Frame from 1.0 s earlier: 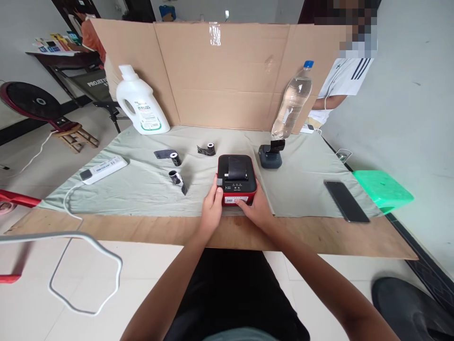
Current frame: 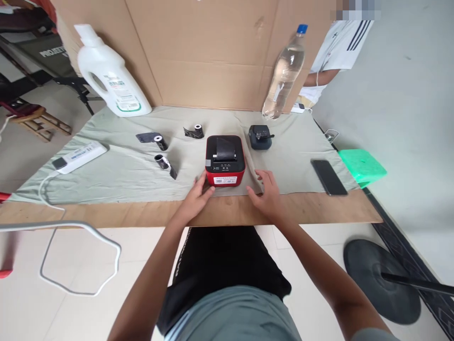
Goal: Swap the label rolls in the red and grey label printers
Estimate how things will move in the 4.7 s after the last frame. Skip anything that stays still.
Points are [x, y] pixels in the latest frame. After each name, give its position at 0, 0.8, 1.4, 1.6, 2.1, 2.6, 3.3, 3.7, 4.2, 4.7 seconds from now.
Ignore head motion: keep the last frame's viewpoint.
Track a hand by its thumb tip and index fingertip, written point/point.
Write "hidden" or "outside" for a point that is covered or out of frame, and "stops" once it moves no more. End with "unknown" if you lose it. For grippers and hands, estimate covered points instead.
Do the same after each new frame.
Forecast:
left hand: [216, 186]/[214, 173] [208, 194]/[205, 203] [207, 195]/[205, 202] [207, 195]/[204, 203] [199, 175]/[199, 179] [208, 177]/[212, 169] [207, 174]/[212, 167] [213, 172]/[211, 158] [224, 177]/[228, 165] [213, 176]/[215, 161]
right hand: [249, 187]/[254, 171] [270, 195]/[266, 201] [269, 197]/[266, 203] [268, 197]/[266, 203] [250, 181]/[252, 180] [233, 177]/[236, 157] [239, 167]/[236, 158] [242, 166]/[237, 146] [241, 158]/[233, 143] [227, 158]/[227, 157]

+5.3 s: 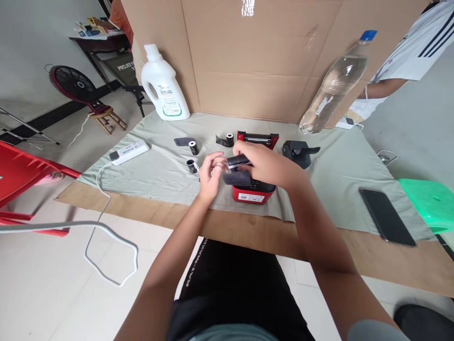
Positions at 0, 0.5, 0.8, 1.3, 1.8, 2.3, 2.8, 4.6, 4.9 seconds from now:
red and black label printer: [253, 182] [253, 182] [253, 182] [253, 182] [253, 182] [253, 182] [253, 182] [257, 171] [256, 175]
black label roll with white core: [238, 161] [228, 156] [226, 155] [228, 154] [201, 145] [181, 156] [185, 157] stops
black label roll with white core: [192, 167] [192, 167] [192, 167] [192, 167] [192, 167] [192, 167] [192, 167] [255, 172] [259, 170]
left hand: [219, 167]/[224, 156] [226, 160]/[224, 154] [224, 158]/[223, 153] [226, 160]/[221, 151] [202, 148]/[199, 138] [185, 158]/[186, 150] [187, 154]/[187, 146] [258, 174]/[250, 179] [253, 172]/[253, 174]
right hand: [243, 167]/[239, 164] [229, 161]/[225, 156] [232, 161]/[226, 154] [231, 156]/[231, 151] [238, 144]/[238, 135] [262, 129]/[264, 117] [300, 123]/[303, 122] [270, 136]/[270, 139] [270, 164]/[268, 165]

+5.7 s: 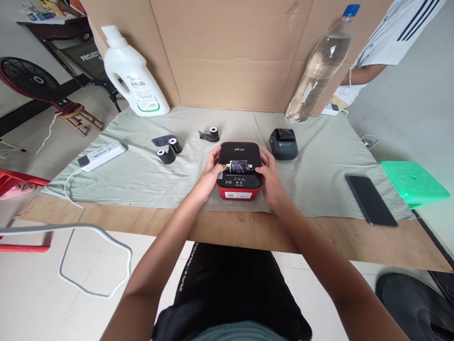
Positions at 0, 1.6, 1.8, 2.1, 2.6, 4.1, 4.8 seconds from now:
red and black label printer: [239, 170] [239, 173] [240, 172] [241, 123] stops
small grey label printer: [284, 144] [284, 144] [284, 144] [284, 144] [284, 144] [252, 178] [254, 178]
left hand: [225, 165]/[222, 146] [221, 172]/[222, 163] unknown
right hand: [256, 168]/[260, 149] [251, 181]/[255, 160] [244, 196]/[255, 163] [243, 140]/[249, 119] [259, 131]/[273, 114] [238, 186]/[274, 162] [246, 181]/[271, 159]

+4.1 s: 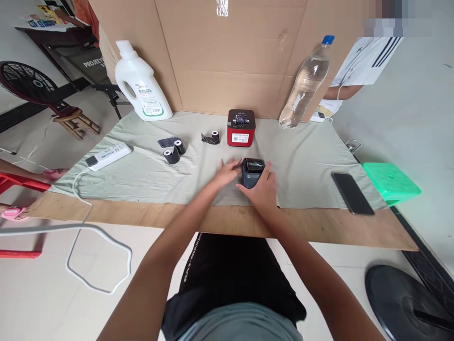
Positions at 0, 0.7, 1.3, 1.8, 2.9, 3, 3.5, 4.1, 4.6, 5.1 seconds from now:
black label roll with white core: hidden hidden hidden [254, 169] [249, 156] [246, 153] [241, 151] [236, 148] [236, 151] [236, 154]
left hand: [241, 169]/[243, 159] [244, 168]/[246, 158] [245, 162]/[247, 156] [243, 157]/[241, 167] [242, 154]/[243, 154] [242, 155]/[241, 151] [240, 156]/[237, 147] [236, 154]/[232, 146] [242, 159]/[233, 153] [242, 166]/[236, 141]
right hand: [238, 183]/[270, 161] [246, 178]/[267, 159] [267, 170]/[272, 160] [268, 159]/[265, 164] [253, 160]/[252, 157] [249, 157]/[249, 154] [242, 153]/[244, 150] [240, 149]/[241, 149] [239, 149]/[238, 145] [241, 153]/[236, 150]

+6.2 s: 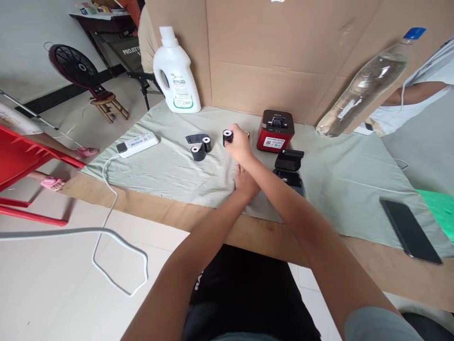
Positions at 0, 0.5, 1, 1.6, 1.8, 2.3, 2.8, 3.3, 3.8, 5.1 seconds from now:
small grey label printer: [289, 176] [289, 176] [289, 176] [289, 176] [289, 176] [289, 176] [289, 176] [289, 176] [289, 176] [290, 186]
black label roll with white core: [198, 152] [197, 152] [256, 148] [285, 175] [285, 172] [287, 174] [285, 167] [299, 178] [290, 178] hidden
black label roll with white core: [228, 137] [225, 142] [222, 147] stops
right hand: [230, 141]/[226, 132] [196, 149]/[199, 147] [256, 143]/[261, 142] [305, 168]/[294, 159] [304, 172]/[303, 148] [289, 180]/[284, 169] [291, 175]/[290, 168] [303, 176]/[294, 174] [294, 183]/[287, 175] [291, 175]/[293, 171]

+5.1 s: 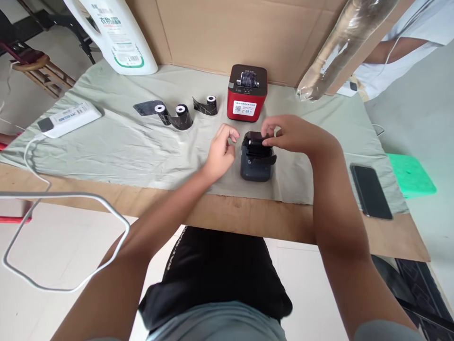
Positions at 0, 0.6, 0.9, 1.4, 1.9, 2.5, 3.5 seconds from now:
red and black label printer: [247, 93] [247, 93] [247, 93] [247, 93] [247, 93] [247, 112] [244, 156]
small grey label printer: [256, 158] [256, 159] [253, 158] [293, 114] [285, 95] [289, 93] [289, 93]
left hand: [230, 148]/[238, 142] [231, 150]/[238, 144] [229, 150]/[236, 142] [250, 167]/[251, 151] [248, 161]/[248, 141] [235, 124]/[233, 110] [222, 156]/[221, 117]
right hand: [259, 146]/[261, 141] [266, 151]/[266, 141] [246, 167]/[273, 148] [280, 132]/[317, 109] [271, 105]/[293, 89] [247, 134]/[263, 111] [265, 151]/[271, 125]

